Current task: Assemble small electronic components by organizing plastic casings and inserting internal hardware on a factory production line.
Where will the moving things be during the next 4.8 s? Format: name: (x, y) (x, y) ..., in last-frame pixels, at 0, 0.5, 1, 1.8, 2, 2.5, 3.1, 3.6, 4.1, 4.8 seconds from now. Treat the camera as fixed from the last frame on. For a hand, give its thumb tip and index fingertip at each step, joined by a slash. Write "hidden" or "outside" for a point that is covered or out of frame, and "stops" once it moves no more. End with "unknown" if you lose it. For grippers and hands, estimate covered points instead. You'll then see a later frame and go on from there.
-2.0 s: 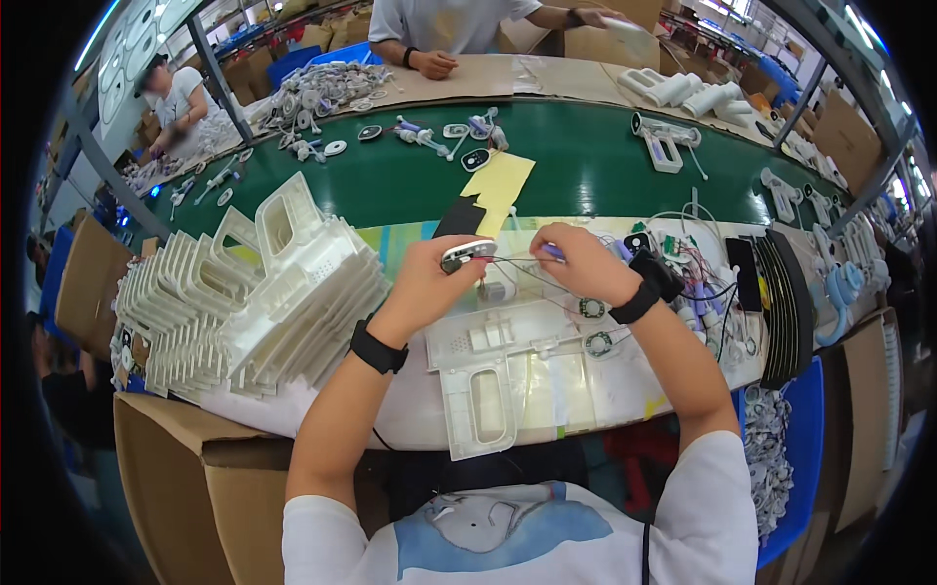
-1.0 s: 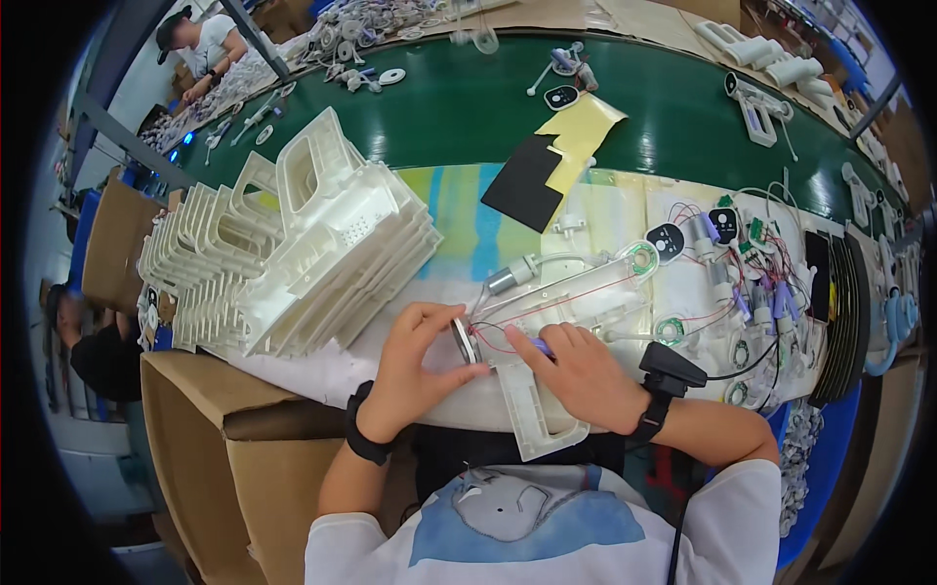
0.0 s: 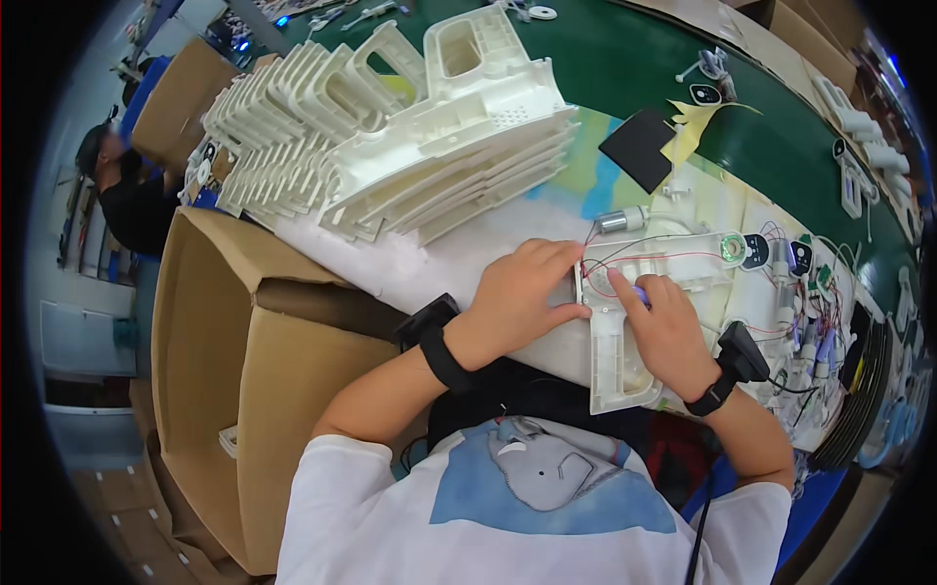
white plastic casing half: (618, 292) (639, 353) stops
left hand: (581, 317)/(584, 249) (679, 262)/(698, 234) (678, 242)/(674, 220) (680, 225)/(670, 204) (679, 219)/(668, 202) (674, 224)/(664, 210) (673, 263)/(692, 237) (669, 283)/(673, 267) (671, 297)/(676, 284) (601, 309)/(625, 269)
right hand: (638, 318)/(616, 273) (554, 382)/(536, 361) (617, 359)/(597, 354) (631, 361)/(627, 354) (625, 363)/(613, 359) (605, 353)/(598, 346) (590, 290)/(576, 235) (568, 268)/(569, 256) (575, 250)/(571, 239) (719, 278)/(736, 248)

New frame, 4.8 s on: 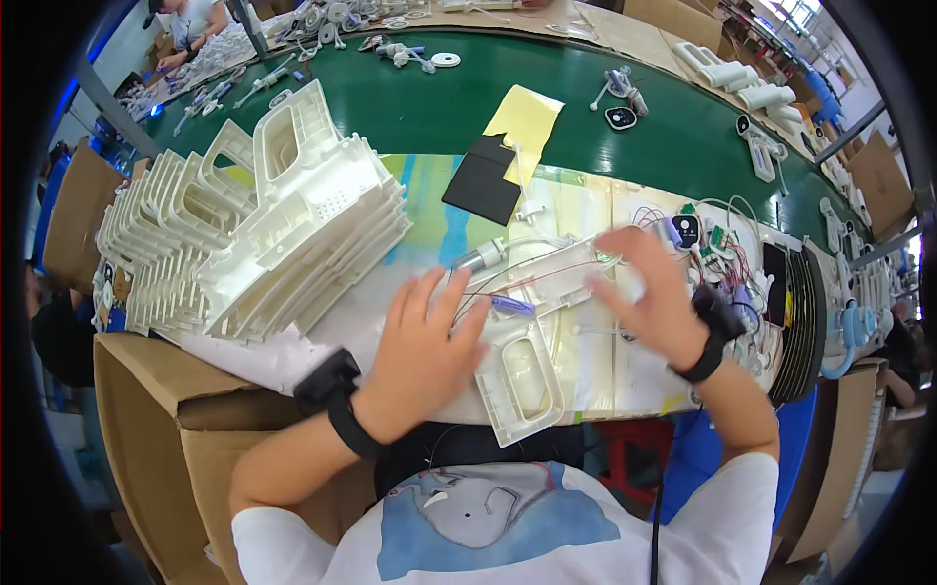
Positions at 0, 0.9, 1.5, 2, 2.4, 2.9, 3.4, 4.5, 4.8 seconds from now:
white plastic casing half: (520, 325) (518, 314) (530, 325) (524, 330) (521, 328) (521, 326) (491, 302) (480, 301) (477, 303)
wired motor, battery and circuit assembly: (498, 278) (498, 273) (516, 287) (513, 291) (509, 289) (511, 283) (498, 265) (488, 287) (480, 290)
left hand: (477, 352)/(486, 309) (491, 339)/(501, 291) (491, 327)/(489, 327) (472, 351)/(478, 347) (483, 330)/(485, 333) (475, 331)/(475, 335) (495, 344)/(479, 279) (498, 358)/(494, 316) (497, 354)/(492, 310)
right hand: (588, 286)/(596, 252) (534, 342)/(539, 318) (521, 384)/(512, 351) (524, 408)/(505, 387) (516, 397)/(501, 361) (542, 355)/(522, 326) (612, 239)/(604, 216) (545, 302)/(523, 306) (540, 299)/(524, 301)

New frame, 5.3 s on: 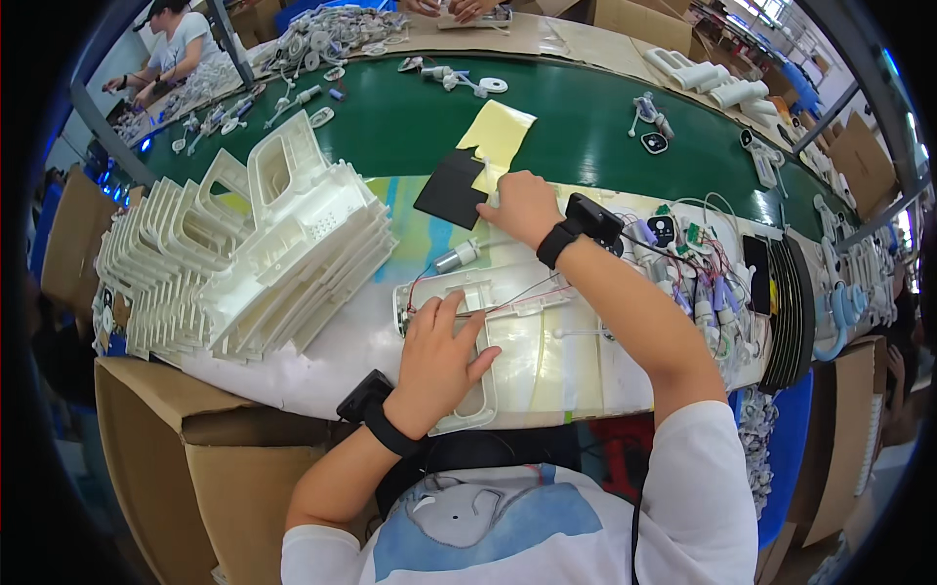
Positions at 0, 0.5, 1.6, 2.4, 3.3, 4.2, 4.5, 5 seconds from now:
white plastic casing half: (476, 304) (464, 312) (477, 314) (471, 298) (472, 298) (482, 300) (634, 221) (754, 174)
wired motor, battery and circuit assembly: (476, 285) (467, 284) (470, 291) (459, 293) (458, 291) (469, 284) (624, 202) (753, 164)
white plastic casing half: (296, 219) (296, 219) (296, 219) (296, 219) (296, 219) (318, 203) (318, 185) (477, 308)
left hand: (490, 355)/(483, 317) (488, 344)/(475, 308) (431, 328)/(428, 279) (527, 346)/(520, 290) (527, 342)/(518, 284) (290, 278)/(289, 216) (283, 281)/(293, 242) (429, 343)/(443, 336)
right hand: (491, 209)/(515, 203) (541, 312)/(520, 298) (575, 254)/(575, 225) (510, 240)/(520, 229) (545, 245)/(551, 238) (480, 344)/(507, 335) (618, 270)/(636, 262) (748, 191)/(755, 196)

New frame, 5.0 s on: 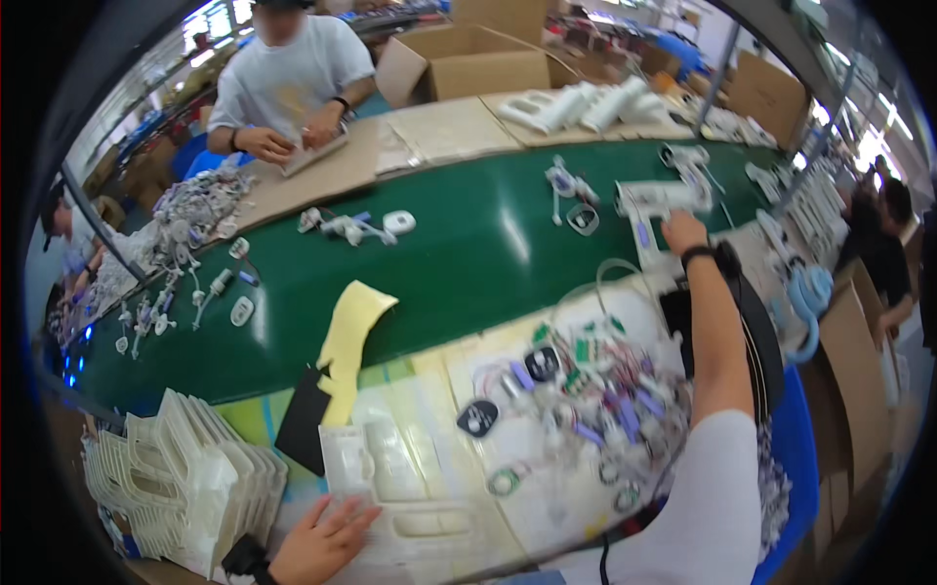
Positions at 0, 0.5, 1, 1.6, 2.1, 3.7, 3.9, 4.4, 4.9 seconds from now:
wired motor, battery and circuit assembly: (651, 202) (691, 223) stops
white plastic casing half: (378, 505) (375, 476) (366, 484) (398, 514) (398, 514) (398, 514) (398, 514) (398, 514) (408, 498)
wired motor, battery and circuit assembly: (571, 190) (571, 190) (593, 194) (395, 409) (368, 434) (383, 428) (379, 430) (359, 467) (363, 465)
left hand: (346, 544)/(355, 537) (398, 545)/(392, 510) (367, 536)/(379, 507) (384, 460)/(358, 421) (348, 465)/(335, 454) (355, 459)/(335, 426) (352, 473)/(330, 435) (348, 525)/(316, 486) (369, 531)/(340, 495)
right hand: (659, 226)/(670, 225) (651, 205)/(652, 194) (597, 187)/(591, 171) (385, 424)/(363, 394) (378, 443)/(367, 414) (405, 437)/(402, 414) (406, 428)/(400, 416) (398, 527)/(379, 511) (411, 535)/(388, 518)

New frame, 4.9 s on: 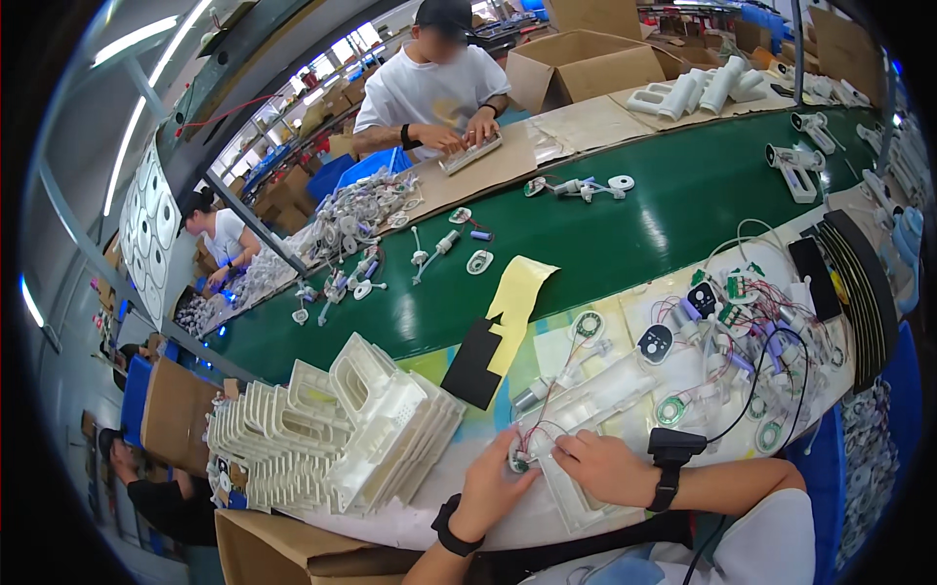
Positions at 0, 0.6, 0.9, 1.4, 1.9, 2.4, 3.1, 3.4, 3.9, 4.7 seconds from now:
white plastic casing half: (578, 431) (576, 428) (572, 429) (573, 412) (574, 415) (574, 416) (536, 432) (546, 431) stops
wired motor, battery and circuit assembly: (534, 407) (533, 403) (532, 402) (531, 405) (526, 401) (525, 398) (503, 403) (519, 382) (510, 372) (531, 393)
left hand: (532, 472)/(510, 434) (530, 466)/(507, 416) (529, 465)/(510, 418) (538, 478)/(521, 430) (558, 450)/(560, 447) (551, 457)/(549, 455) (509, 468)/(515, 460) (554, 445)/(534, 406) (554, 453)/(540, 422) (552, 457)/(540, 419)
right hand: (575, 471)/(557, 453) (574, 470)/(559, 453) (572, 470)/(559, 453) (584, 453)/(558, 445) (578, 485)/(575, 475) (577, 502)/(579, 497) (600, 468)/(592, 454) (555, 340)/(543, 332) (535, 321)/(517, 317) (601, 364)/(598, 347)

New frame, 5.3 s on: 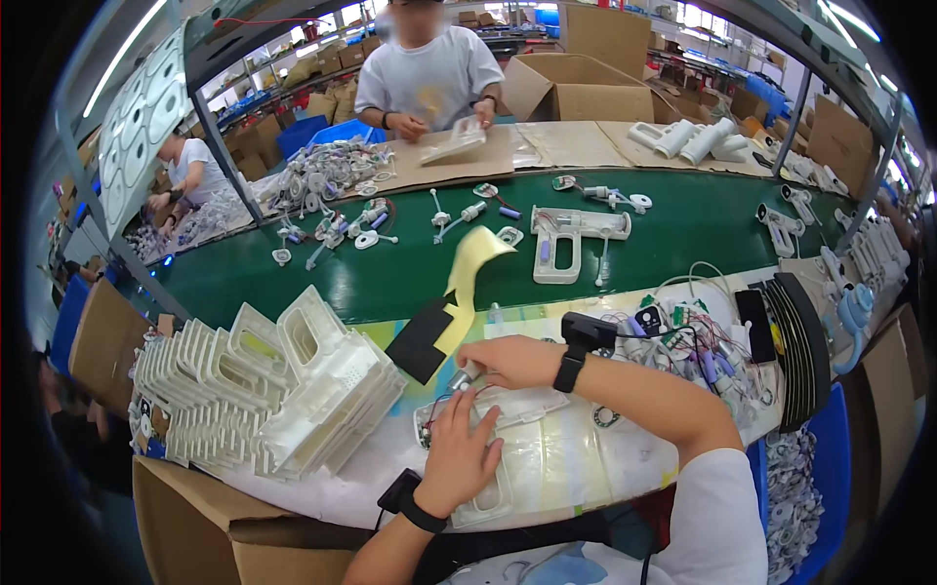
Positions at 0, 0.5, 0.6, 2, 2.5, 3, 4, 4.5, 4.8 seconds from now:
white plastic casing half: (490, 424) (506, 417) (510, 414) (501, 421) (500, 419) (489, 420) (480, 421) stops
wired motor, battery and circuit assembly: (471, 377) (447, 369) (453, 366) (445, 356) (480, 364) (473, 380) (463, 388) stops
right hand: (487, 383)/(459, 364) (461, 364)/(453, 361) (460, 361)/(452, 359) (457, 343)/(449, 332) (536, 284)/(522, 279) (524, 370)/(512, 372) (538, 401)/(529, 406) stops

